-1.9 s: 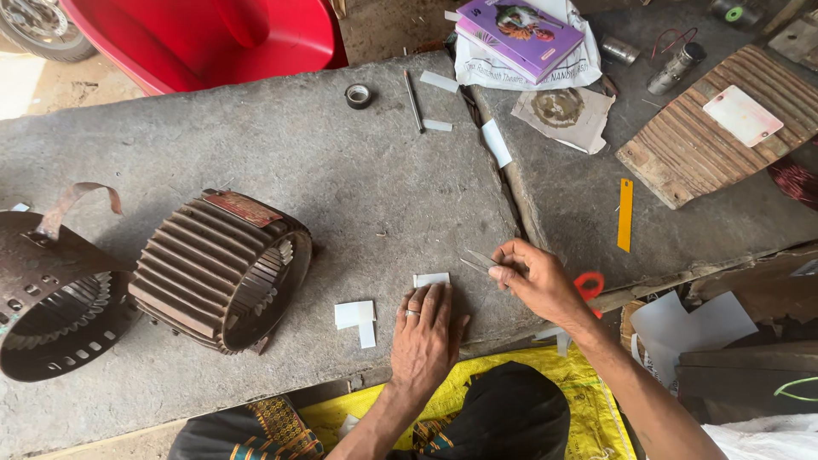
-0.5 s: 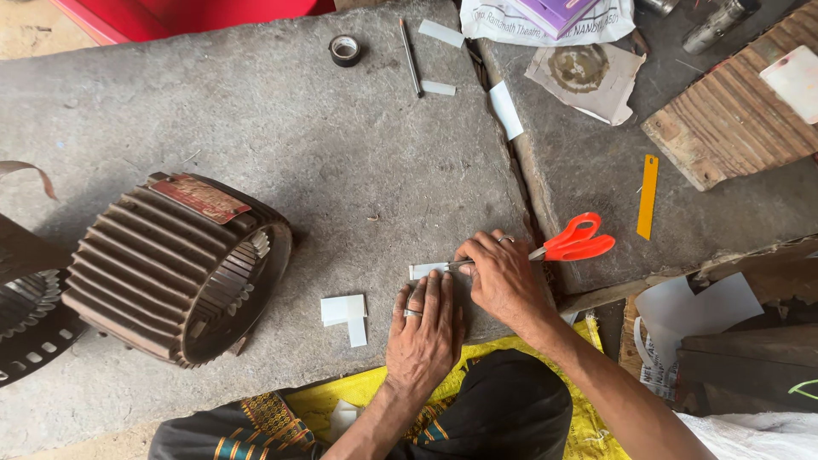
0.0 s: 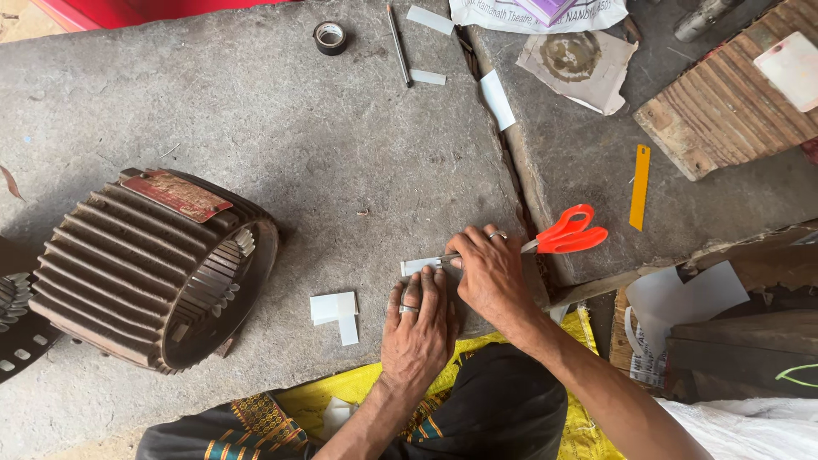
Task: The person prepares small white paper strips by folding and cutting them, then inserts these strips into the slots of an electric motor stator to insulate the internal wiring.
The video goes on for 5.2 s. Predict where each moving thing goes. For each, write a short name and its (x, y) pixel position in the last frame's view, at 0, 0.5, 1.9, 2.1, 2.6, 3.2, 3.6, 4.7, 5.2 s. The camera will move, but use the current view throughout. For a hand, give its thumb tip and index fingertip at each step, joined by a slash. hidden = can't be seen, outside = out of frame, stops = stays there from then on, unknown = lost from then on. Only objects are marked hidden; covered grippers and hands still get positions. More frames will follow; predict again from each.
orange-handled scissors: (528, 247) (530, 247) (539, 257) (538, 257) (541, 259) (545, 269) (548, 267) (545, 267) (542, 280)
small white paper strip with folded end: (421, 266) (424, 273) (439, 265) (440, 265) (439, 265) (423, 282) stops
small white paper strip: (348, 328) (348, 328) (348, 328) (348, 328) (348, 328) (348, 328) (348, 328) (326, 375) (373, 397)
left hand: (451, 309)/(436, 270) (452, 311)/(437, 274) (445, 250)/(423, 230) (447, 251)/(423, 229) (447, 251)/(427, 231) (423, 239)/(420, 232) (315, 359)/(305, 347) (329, 411)/(307, 360) (372, 437)/(367, 413)
right hand: (464, 260)/(454, 254) (458, 260)/(451, 250) (472, 269)/(453, 260) (472, 271)/(453, 262) (476, 278)/(451, 265) (477, 261)/(471, 255) (476, 260)/(467, 255) (471, 261)/(467, 253) (455, 329)/(454, 317)

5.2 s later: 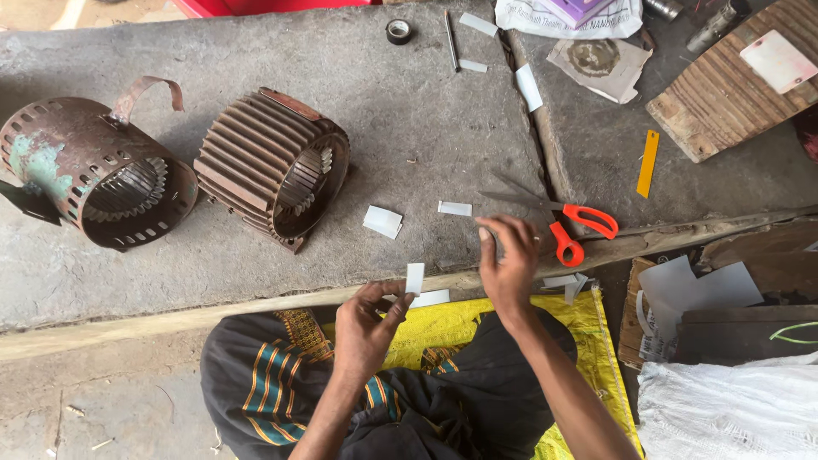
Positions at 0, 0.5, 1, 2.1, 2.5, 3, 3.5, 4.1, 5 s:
small white paper strip: (414, 279) (435, 292) (438, 302) (415, 333) (403, 330) (363, 303) (340, 170) (341, 159) (346, 155)
finned motor stator with red nameplate: (272, 167) (272, 167) (272, 167) (272, 167) (272, 167) (272, 167) (272, 167) (294, 167) (294, 174)
left hand: (411, 304)/(408, 290) (422, 320)/(428, 295) (427, 327)/(404, 286) (412, 342)/(413, 317) (406, 345)/(407, 321) (350, 312)/(356, 296) (196, 214)/(199, 208) (236, 157)/(248, 158) (274, 156)/(278, 160)
right hand: (483, 233)/(482, 222) (449, 300)/(443, 283) (453, 308)/(449, 286) (424, 349)/(425, 324) (413, 348)/(414, 334) (388, 322)/(391, 306) (354, 186)/(360, 187) (347, 175)/(350, 169) (350, 173)/(349, 162)

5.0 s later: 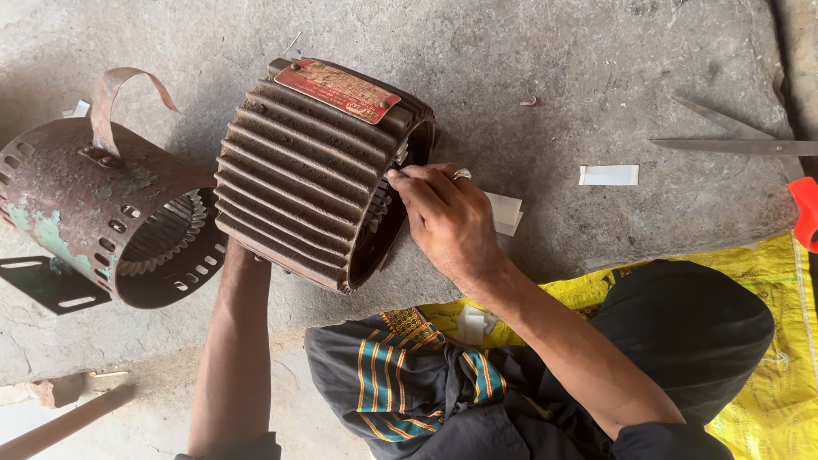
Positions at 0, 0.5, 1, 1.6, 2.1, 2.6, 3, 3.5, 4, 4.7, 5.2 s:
small white paper strip: (389, 176) (391, 176) (395, 176) (399, 176) (399, 179) (408, 170) (429, 214) (492, 432) outside outside outside
finned motor stator with red nameplate: (325, 172) (325, 173) (325, 170) (326, 170) (324, 173) (329, 165) (325, 191) (296, 305) stops
left hand: (292, 149)/(299, 146) (292, 150)/(300, 147) (292, 150)/(299, 145) (289, 145)/(297, 140) (287, 142)/(295, 136) (284, 133)/(293, 127) (255, 209)/(265, 193) (486, 452)/(483, 417) outside outside outside
right hand: (401, 189)/(396, 179) (400, 181)/(405, 175) (401, 178)/(405, 171) (411, 181)/(408, 171) (409, 181)/(413, 176) (414, 171)/(416, 167) (458, 244)/(466, 229) (528, 454)/(525, 444) outside outside outside

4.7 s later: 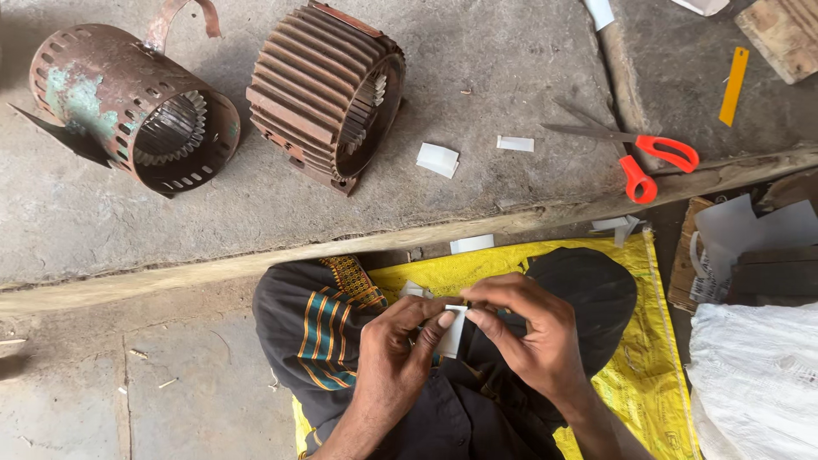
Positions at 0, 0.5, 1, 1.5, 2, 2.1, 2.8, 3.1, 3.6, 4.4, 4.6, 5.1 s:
small white paper strip: (451, 331) (459, 337) (456, 332) (491, 307) (470, 259) (464, 254) (453, 261) (454, 261) (459, 267) (467, 284) stops
left hand: (449, 320)/(452, 304) (460, 329)/(453, 315) (454, 321)/(444, 315) (476, 303)/(481, 294) (458, 245)/(463, 237) (452, 243)/(459, 239) (448, 251)/(452, 240) (451, 265)/(448, 249) (448, 271)/(447, 259) (458, 292)/(461, 271) (457, 293)/(460, 272) (456, 292)/(457, 280)
right hand: (474, 318)/(473, 296) (476, 311)/(476, 305) (465, 322)/(465, 311) (489, 253)/(483, 252) (491, 248)/(477, 237) (486, 238)/(480, 231) (467, 249)/(471, 243) (468, 260)/(469, 254) (476, 265)/(472, 253) (480, 287)/(484, 273) stops

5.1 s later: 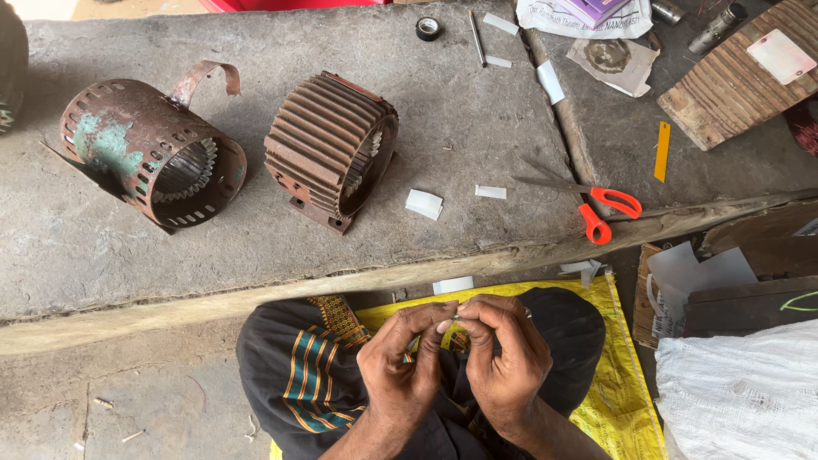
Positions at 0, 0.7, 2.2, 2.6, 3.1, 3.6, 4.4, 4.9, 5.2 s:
orange-handled scissors: (583, 193) (583, 193) (583, 193) (583, 193) (583, 193) (583, 193) (591, 190) (593, 194) (607, 192)
small white paper strip: (455, 318) (456, 318) (452, 333) (449, 339) (457, 321) (484, 297) (489, 211) (498, 208) (503, 207)
left hand: (444, 321)/(445, 309) (449, 322)/(446, 310) (443, 328)/(436, 314) (448, 326)/(443, 322) (446, 333)/(443, 323) (481, 300)/(475, 291) (477, 205)/(486, 190) (511, 243)/(498, 203) (526, 238)/(515, 202)
right hand: (463, 311)/(468, 307) (464, 312)/(470, 307) (466, 322)/(463, 312) (466, 325)/(460, 315) (468, 329)/(470, 319) (491, 307)/(486, 306) (536, 184)/(542, 167) (547, 195)/(550, 185) (548, 196)/(553, 187)

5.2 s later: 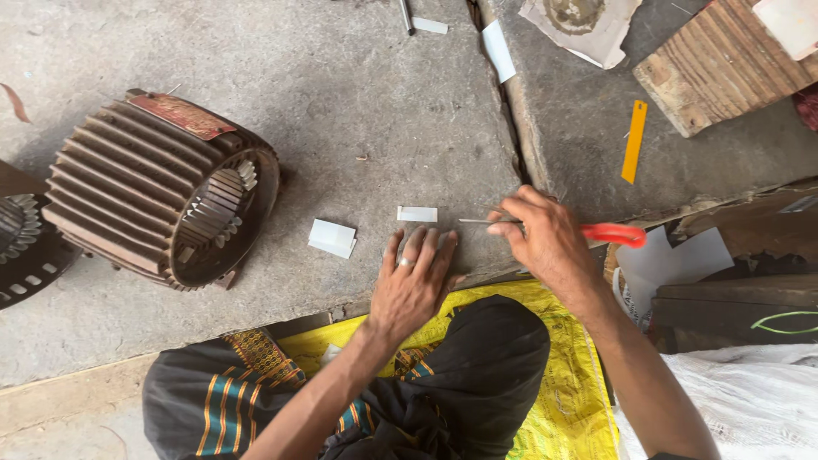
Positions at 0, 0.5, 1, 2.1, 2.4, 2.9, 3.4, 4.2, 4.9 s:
orange-handled scissors: (565, 229) (578, 189) (545, 194) (532, 256) (527, 253) (524, 250) (525, 252) (510, 303) (511, 345)
left hand: (461, 278)/(449, 233) (466, 281)/(459, 235) (463, 282)/(452, 235) (449, 301)/(452, 244) (451, 301)/(449, 241) (449, 302)/(449, 240) (448, 301)/(448, 241) (451, 306)/(442, 236) (451, 295)/(442, 236)
right hand: (489, 231)/(498, 216) (511, 221)/(500, 219) (492, 218)/(479, 217) (476, 244)/(477, 232) (475, 243)/(472, 229) (471, 237)/(467, 226) (471, 231)/(468, 221) (488, 244)/(483, 215) (505, 305)/(503, 296)

